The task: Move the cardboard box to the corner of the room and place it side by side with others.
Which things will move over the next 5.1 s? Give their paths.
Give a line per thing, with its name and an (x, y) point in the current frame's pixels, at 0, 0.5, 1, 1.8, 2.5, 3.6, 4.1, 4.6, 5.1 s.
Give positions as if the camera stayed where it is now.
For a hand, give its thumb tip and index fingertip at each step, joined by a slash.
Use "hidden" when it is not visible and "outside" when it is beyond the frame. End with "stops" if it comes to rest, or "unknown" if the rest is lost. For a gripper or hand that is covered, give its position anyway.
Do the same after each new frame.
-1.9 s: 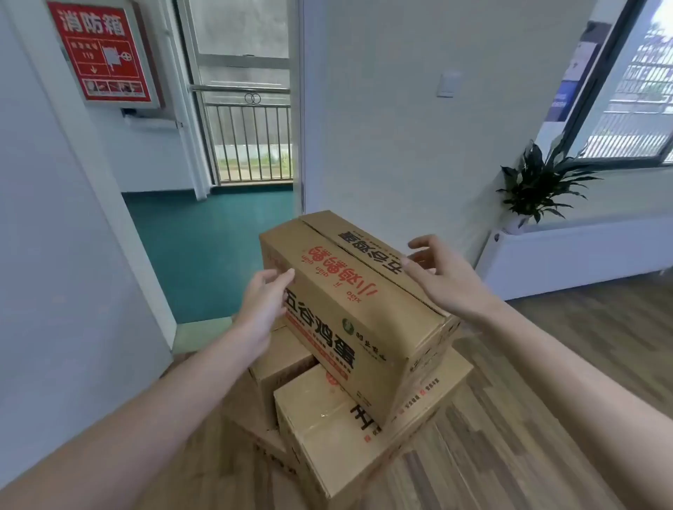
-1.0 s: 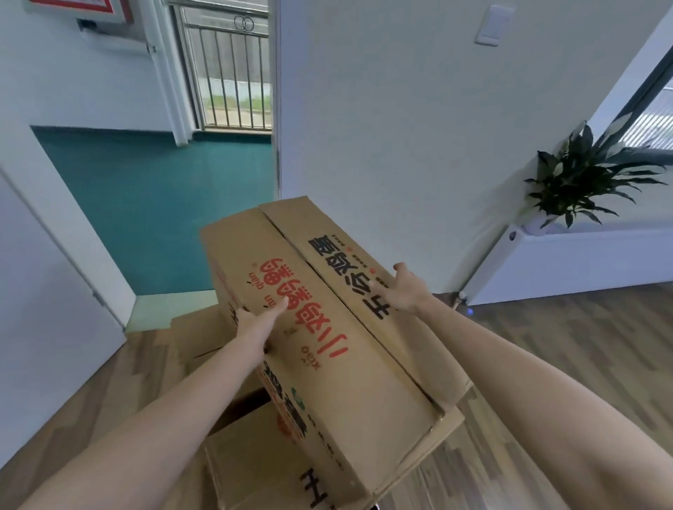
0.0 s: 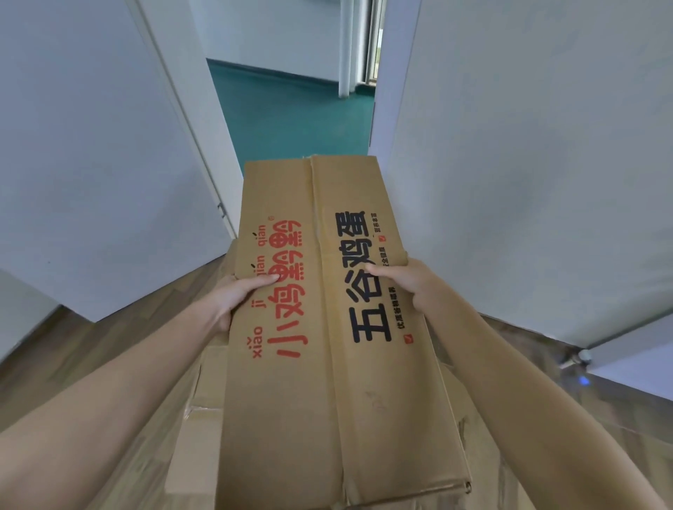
cardboard egg box with red and black print: (331, 321) (460, 458) outside hidden hidden hidden hidden hidden hidden
left hand: (282, 282)/(273, 280) (408, 430)/(380, 359) unknown
right hand: (360, 269)/(373, 267) (582, 480)/(599, 456) unknown

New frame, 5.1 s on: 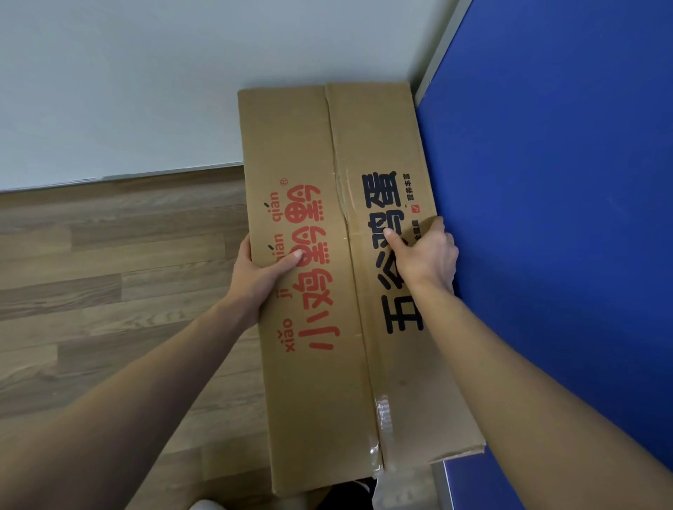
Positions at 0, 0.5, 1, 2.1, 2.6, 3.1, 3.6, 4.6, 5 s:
left hand: (302, 258)/(265, 239) (225, 228)/(222, 224) unknown
right hand: (384, 229)/(430, 222) (390, 199)/(396, 208) unknown

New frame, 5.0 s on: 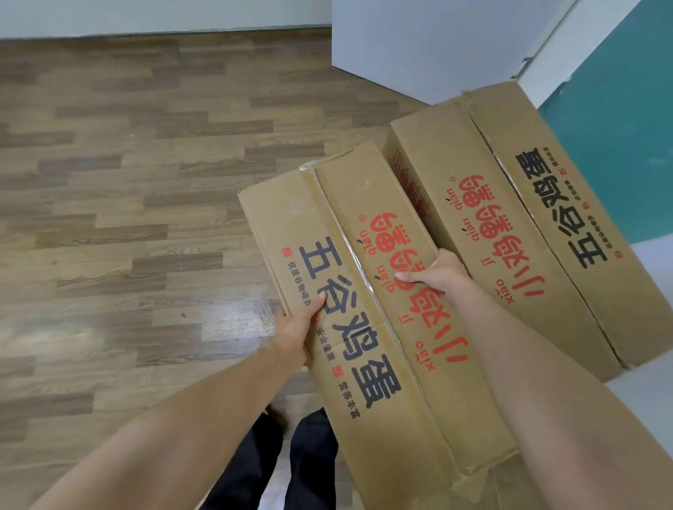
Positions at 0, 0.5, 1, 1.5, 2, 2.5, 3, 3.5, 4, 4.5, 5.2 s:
cardboard egg box with red and black print: (373, 315) (348, 314) (308, 299) hidden hidden hidden hidden hidden hidden hidden hidden
left hand: (332, 298)/(307, 302) (284, 287)/(276, 293) outside/(60, 196) unknown
right hand: (391, 278)/(423, 265) (370, 270)/(400, 258) (223, 382)/(495, 265) unknown

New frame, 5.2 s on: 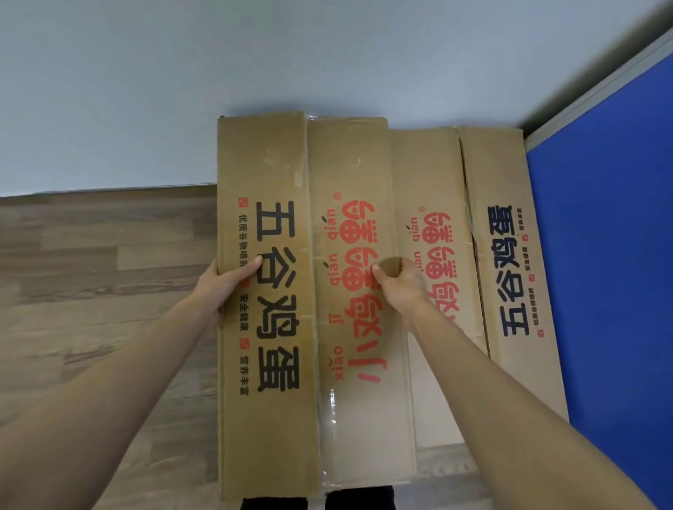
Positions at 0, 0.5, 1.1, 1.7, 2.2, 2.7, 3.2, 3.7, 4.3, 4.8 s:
cardboard egg box with red and black print: (313, 300) (316, 295) (320, 292) (327, 289) stops
left hand: (263, 265)/(243, 262) (274, 271)/(244, 262) (274, 280)/(236, 267) (153, 339)/(156, 319) unknown
right hand: (376, 265)/(386, 262) (360, 271)/(370, 249) (347, 308)/(363, 272) (369, 354)/(364, 360) unknown

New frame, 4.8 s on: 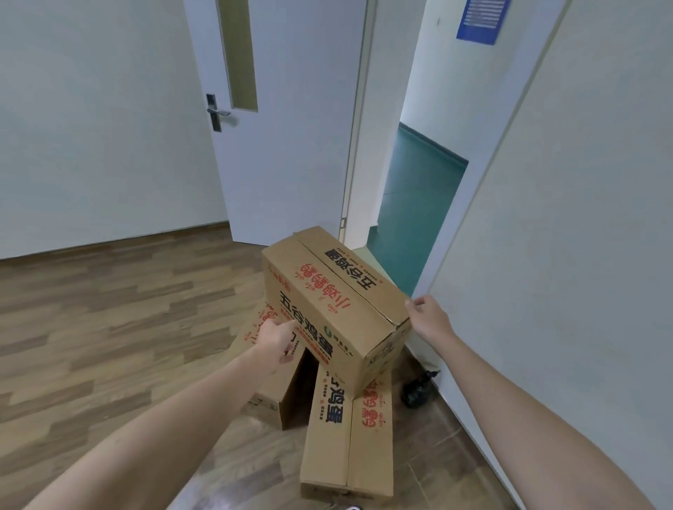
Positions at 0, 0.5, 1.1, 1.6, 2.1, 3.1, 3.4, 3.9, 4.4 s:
cardboard egg box with red and black print: (334, 305) (331, 304) (339, 327) (326, 338) (325, 337) (428, 419) outside hidden hidden
left hand: (295, 326)/(287, 326) (313, 275)/(293, 288) (316, 279)/(296, 289) (295, 283)/(283, 287) (292, 284)/(281, 288) (367, 340)/(371, 320) outside unknown
right hand: (407, 302)/(412, 306) (366, 265)/(377, 267) (352, 268)/(366, 271) (333, 277)/(347, 293) (325, 278)/(343, 289) (436, 403)/(463, 426) unknown

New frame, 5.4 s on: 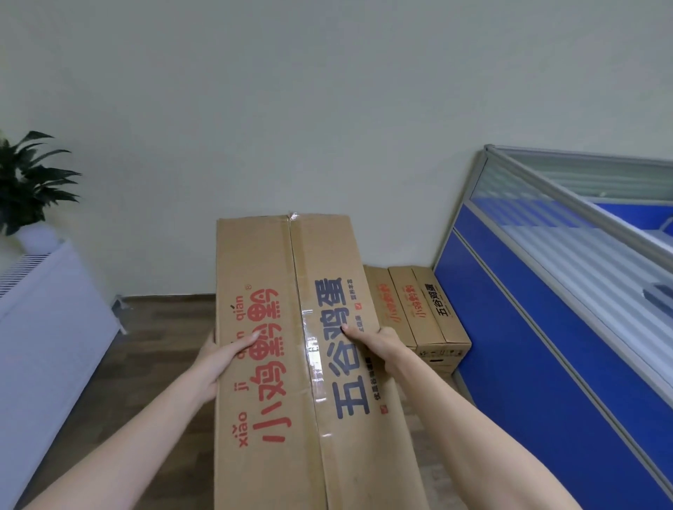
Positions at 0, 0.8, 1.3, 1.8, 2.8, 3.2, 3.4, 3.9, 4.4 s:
cardboard egg box with red and black print: (310, 358) (312, 289) (317, 318) (320, 323) (325, 327) (325, 327) (325, 327) hidden hidden
left hand: (262, 339)/(241, 329) (297, 251)/(281, 257) (304, 288)/(295, 290) (307, 296)/(298, 298) (304, 286)/(299, 287) (298, 249)/(298, 248) (274, 237)/(274, 235) (47, 447)/(54, 447) unknown
right hand: (342, 328)/(360, 336) (330, 255)/(337, 264) (331, 282)/(342, 292) (334, 298)/(346, 300) (337, 286)/(341, 288) (332, 241)/(331, 243) (304, 224)/(304, 225) (115, 333)/(129, 342) unknown

